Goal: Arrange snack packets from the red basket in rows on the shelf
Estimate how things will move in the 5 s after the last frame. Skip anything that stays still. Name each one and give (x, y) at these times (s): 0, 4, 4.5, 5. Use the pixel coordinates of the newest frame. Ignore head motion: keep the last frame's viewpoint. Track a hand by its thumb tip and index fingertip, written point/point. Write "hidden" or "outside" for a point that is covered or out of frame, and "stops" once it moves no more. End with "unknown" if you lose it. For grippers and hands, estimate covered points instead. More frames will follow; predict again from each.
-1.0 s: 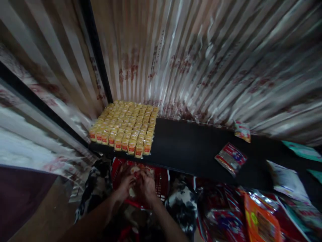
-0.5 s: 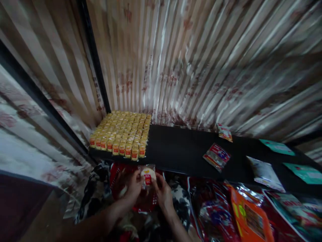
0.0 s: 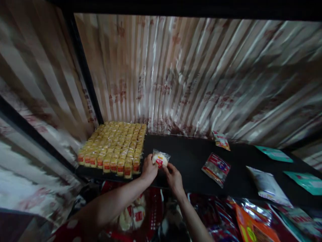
round white snack packet with red label: (160, 160) (149, 134) stops
left hand: (155, 164)/(154, 155) (130, 206)/(132, 199) unknown
right hand: (164, 165)/(163, 164) (131, 183)/(134, 180) (133, 196)/(129, 194) (136, 210)/(130, 201)

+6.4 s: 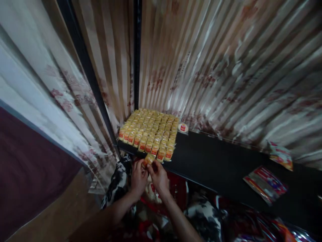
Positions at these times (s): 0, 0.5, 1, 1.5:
small yellow snack packet: (149, 160) (133, 151) (169, 159) (169, 157)
left hand: (145, 168)/(144, 160) (131, 158)/(130, 153) (158, 171)/(161, 164) (160, 168)/(162, 161)
right hand: (149, 165)/(149, 160) (134, 155)/(136, 152) (171, 165)/(173, 162) (172, 161)/(174, 157)

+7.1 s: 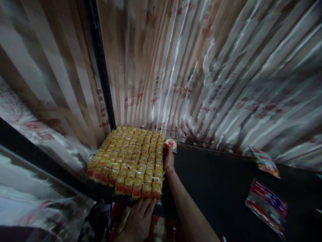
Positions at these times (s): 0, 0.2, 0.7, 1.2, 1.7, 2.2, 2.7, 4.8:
left hand: (147, 214)/(155, 201) (147, 213)/(155, 200) (149, 213)/(156, 199) (150, 214)/(155, 201) (148, 214)/(155, 201) (146, 228)/(155, 216) outside outside
right hand: (170, 146)/(164, 143) (171, 142)/(162, 140) (169, 139)/(161, 139) (173, 147)/(174, 144) (170, 150)/(167, 146) (180, 182)/(179, 173) outside outside

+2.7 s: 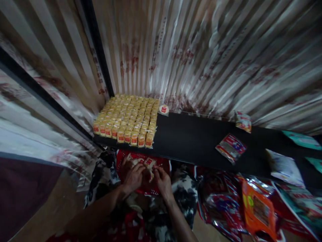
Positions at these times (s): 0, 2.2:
left hand: (140, 172)/(146, 168) (165, 177)/(161, 173)
right hand: (155, 170)/(153, 167) (170, 178)/(169, 175)

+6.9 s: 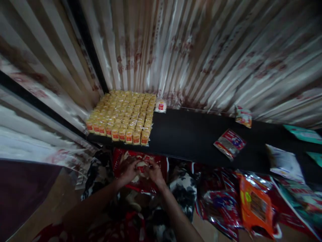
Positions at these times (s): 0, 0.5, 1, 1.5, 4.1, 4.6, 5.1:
round white snack packet with red label: (142, 166) (158, 159) (172, 134) (165, 113) (161, 110) stops
round white snack packet with red label: hidden hidden hidden hidden hidden (132, 160) (137, 166)
left hand: (141, 171)/(142, 162) (158, 164)/(153, 160) (165, 149)/(164, 139) (167, 121)/(165, 117) unknown
right hand: (146, 167)/(145, 162) (163, 161)/(163, 156) (177, 136)/(175, 134) (169, 114)/(170, 113) (129, 171)/(128, 169) (128, 167)/(128, 164) (139, 166)/(139, 166)

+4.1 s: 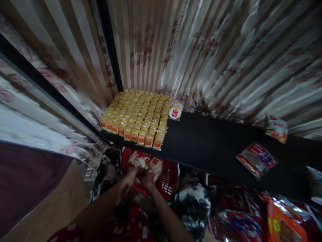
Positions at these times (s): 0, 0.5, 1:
round white snack packet with red label: hidden (141, 161) (145, 169)
right hand: (137, 173)/(136, 171) (136, 169)/(136, 165) (148, 169)/(147, 169)

